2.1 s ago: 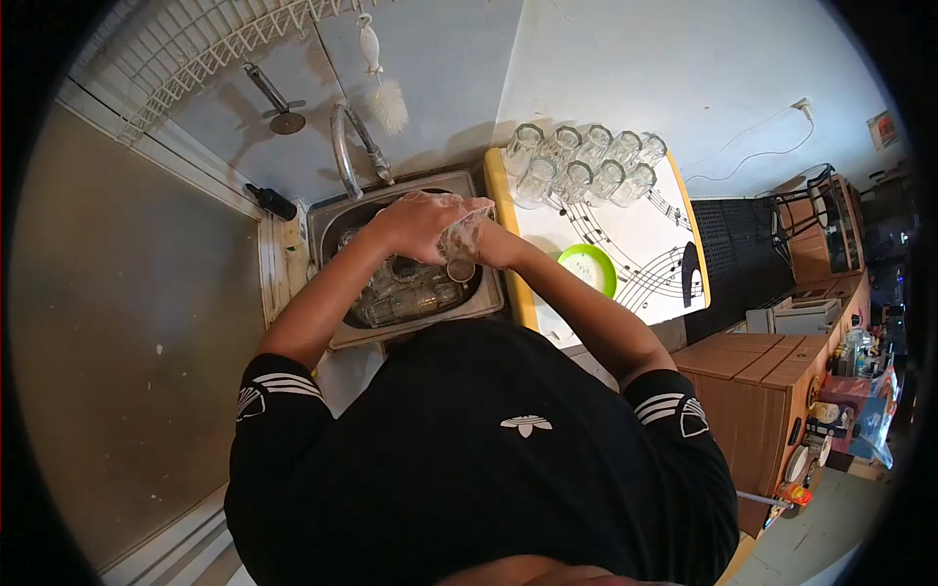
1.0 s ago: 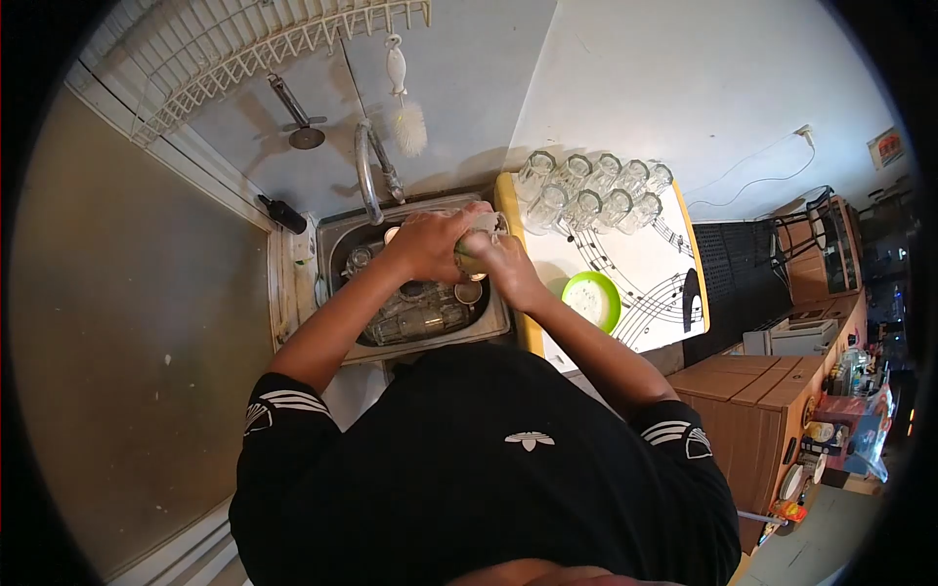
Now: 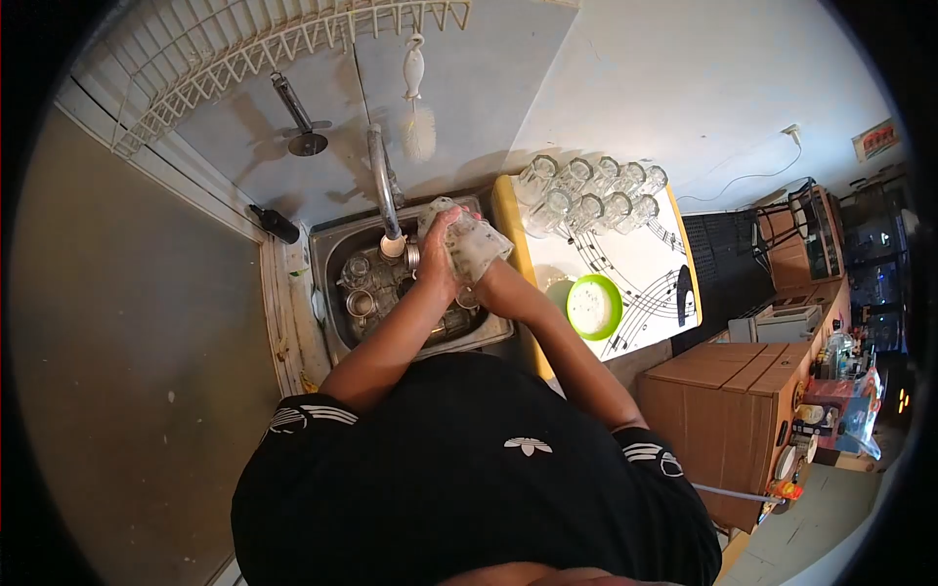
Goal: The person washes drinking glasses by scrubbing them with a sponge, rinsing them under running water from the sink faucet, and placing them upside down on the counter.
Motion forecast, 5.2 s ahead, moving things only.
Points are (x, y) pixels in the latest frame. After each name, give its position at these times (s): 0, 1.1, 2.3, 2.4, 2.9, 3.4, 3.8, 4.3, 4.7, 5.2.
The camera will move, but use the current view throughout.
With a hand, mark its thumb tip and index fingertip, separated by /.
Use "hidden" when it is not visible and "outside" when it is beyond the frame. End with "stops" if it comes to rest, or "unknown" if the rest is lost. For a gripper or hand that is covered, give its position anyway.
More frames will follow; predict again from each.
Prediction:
clear drinking glass: (467, 242) (475, 265) (476, 269) (473, 269) (498, 255) (484, 254) (506, 267) (520, 272) (501, 263) (479, 255)
yellow and green sponge: (472, 252) (480, 270) (488, 288) (482, 284) (512, 276) (495, 272) (515, 283) (539, 291) (506, 286) (485, 270)
left hand: (452, 210)/(462, 211) (469, 234)/(482, 242) (465, 245)/(475, 246) (465, 250)/(473, 247) (488, 238)/(502, 238) (480, 248)/(494, 238) (498, 245)/(511, 246) (518, 245)/(526, 247) (479, 243)/(505, 233) (454, 228)/(480, 233)
right hand: (473, 272)/(452, 243) (458, 281)/(442, 265) (479, 312)/(470, 268) (474, 299)/(467, 263) (497, 303)/(497, 259) (507, 275)/(490, 239) (493, 308)/(501, 264) (522, 307)/(520, 273) (509, 291)/(496, 240) (473, 293)/(480, 261)

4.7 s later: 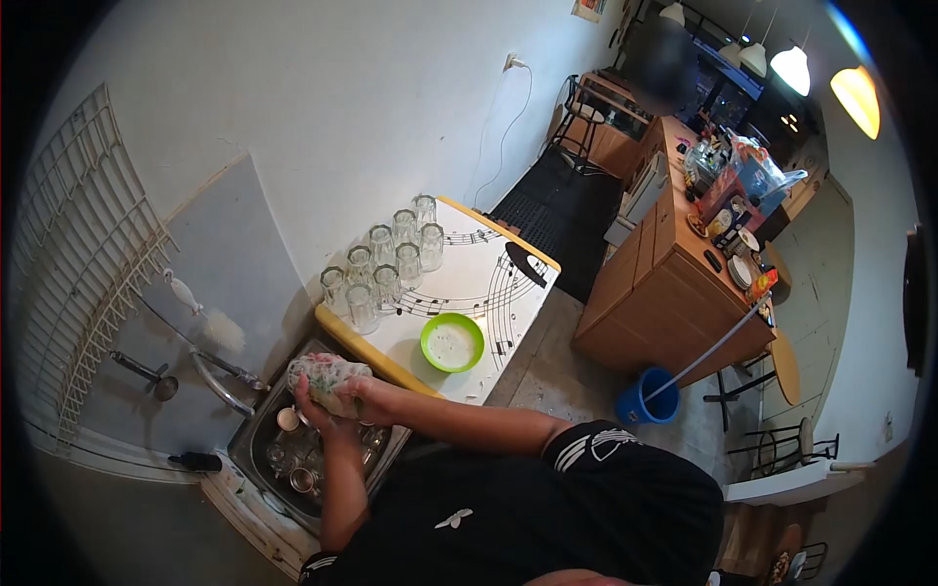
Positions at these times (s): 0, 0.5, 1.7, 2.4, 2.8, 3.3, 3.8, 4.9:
clear drinking glass: (325, 379) (313, 385) (312, 399) (312, 400) (335, 405) (361, 414) (359, 437) (280, 437)
yellow and green sponge: (339, 393) (324, 392) (323, 399) (334, 399) (327, 365) (300, 392) (391, 353) (452, 344)
left hand: (299, 379)/(313, 357) (281, 381)/(301, 370) (289, 391)/(301, 379) (281, 391)/(294, 383) (308, 386)/(320, 375) (342, 406)/(353, 390) (333, 431)/(341, 417) (249, 437)/(258, 424)
right hand: (338, 395)/(310, 367) (329, 414)/(317, 389) (324, 415)/(306, 411) (333, 389)/(318, 384) (326, 374)/(320, 369) (304, 394)/(291, 390) (383, 356)/(369, 350) (264, 394)/(252, 384)

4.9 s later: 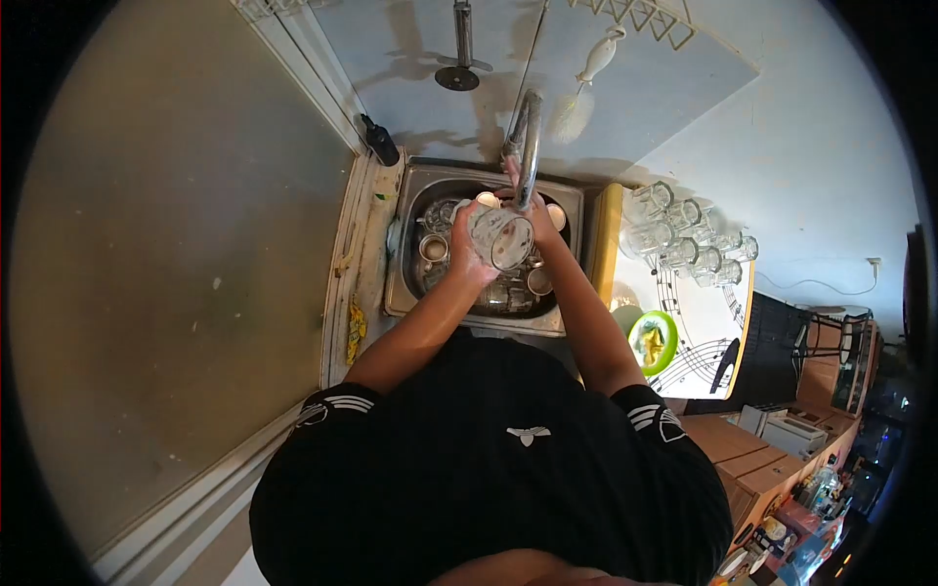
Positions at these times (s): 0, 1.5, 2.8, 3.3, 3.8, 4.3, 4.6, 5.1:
clear drinking glass: (500, 236) (503, 254) (504, 238) (473, 256) (509, 238) (501, 236) (482, 254) (477, 255)
left hand: (475, 200)/(496, 203) (510, 229)/(486, 231) (521, 218)/(495, 210) (459, 233)/(464, 236) (485, 238)/(503, 243) (477, 236)/(496, 239) (465, 244)/(474, 250) (480, 269)/(473, 261)
right hand: (518, 184)/(515, 162) (534, 244)/(519, 239) (535, 234)/(505, 234) (480, 232)/(495, 228) (489, 250)/(540, 206) (484, 247)/(536, 205) (500, 227)/(495, 225) (500, 229)/(486, 228)

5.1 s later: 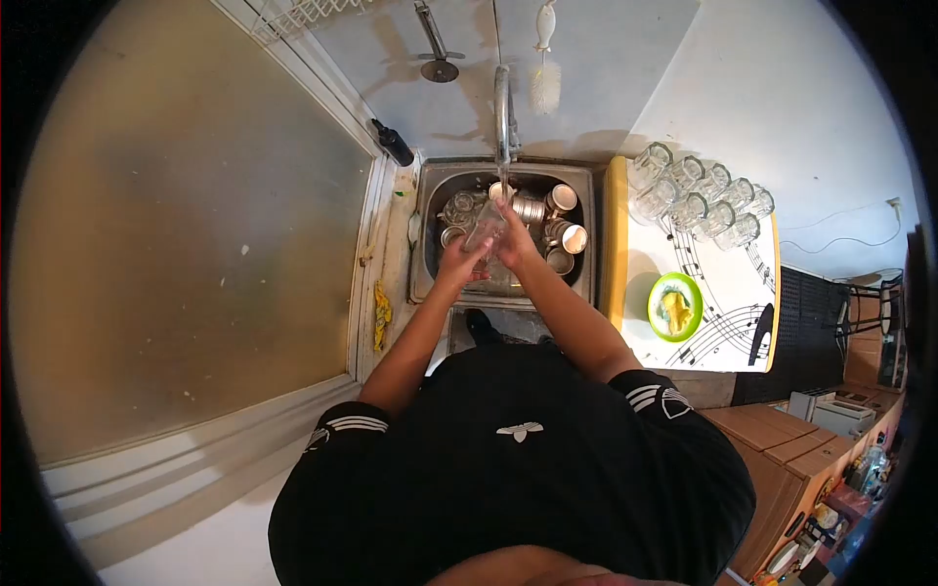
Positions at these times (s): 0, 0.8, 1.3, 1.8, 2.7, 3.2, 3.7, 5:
clear drinking glass: (485, 230) (514, 207) (500, 211) (506, 212) (491, 228) (515, 259) (506, 241) (525, 221)
left hand: (487, 240)/(483, 237) (529, 223)/(523, 197) (520, 233)/(515, 203) (517, 235)/(516, 216) (515, 247)/(499, 225) (510, 240)/(518, 242) (495, 215)/(510, 228) (507, 191)/(515, 199)
right hand: (504, 203)/(492, 205) (496, 230)/(531, 174) (484, 222)/(513, 178) (472, 230)/(494, 224) (479, 197)/(483, 193) (500, 219)/(506, 222) (519, 206)/(518, 213) (517, 216)/(536, 214)

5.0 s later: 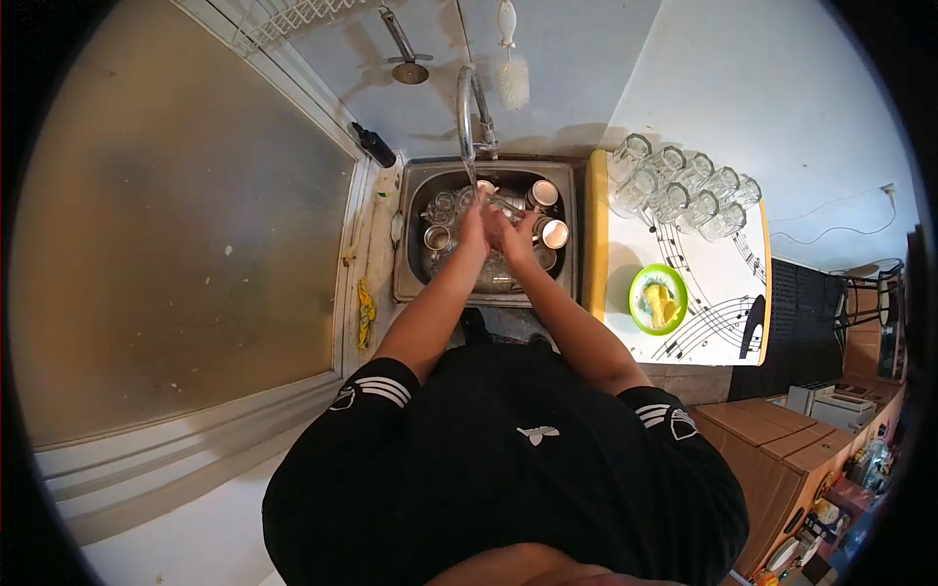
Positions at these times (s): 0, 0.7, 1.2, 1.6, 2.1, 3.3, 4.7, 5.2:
clear drinking glass: (501, 217) (498, 215) (480, 220) (470, 214) (474, 215) (480, 219) (477, 213) (479, 205)
left hand: (481, 187)/(490, 196) (483, 185)/(492, 197) (455, 197)/(474, 197) (469, 210)/(487, 203) (471, 214)/(489, 207) (463, 219)/(479, 218) (447, 212)/(469, 221) (467, 198)/(462, 184)
right hand: (493, 211)/(513, 210) (484, 224)/(510, 201) (474, 239)/(490, 200) (457, 232)/(482, 182) (460, 233)/(487, 178) (459, 226)/(496, 176) (477, 213)/(502, 175) (463, 223)/(490, 183)

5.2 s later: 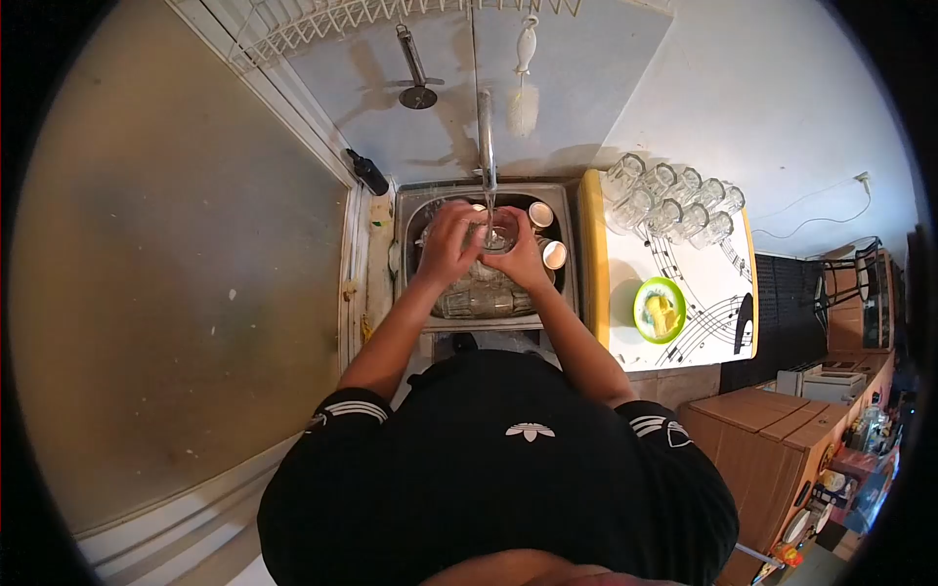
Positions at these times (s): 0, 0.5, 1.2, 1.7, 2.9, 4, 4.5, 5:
clear drinking glass: (495, 234) (503, 233) (506, 227) (507, 225) (494, 258) (488, 251) (494, 242) (506, 233)
left hand: (487, 229)/(481, 215) (520, 264)/(491, 250) (531, 257)/(498, 244) (525, 248)/(500, 241) (475, 230)/(491, 251) (464, 233)/(491, 231) (509, 235)/(486, 214) (521, 265)/(496, 251)
right hand: (477, 253)/(502, 211) (477, 250)/(501, 208) (482, 242)/(505, 204) (487, 239)/(509, 203) (484, 264)/(488, 236) (477, 246)/(495, 218) (520, 232)/(509, 234) (509, 232)/(485, 231)

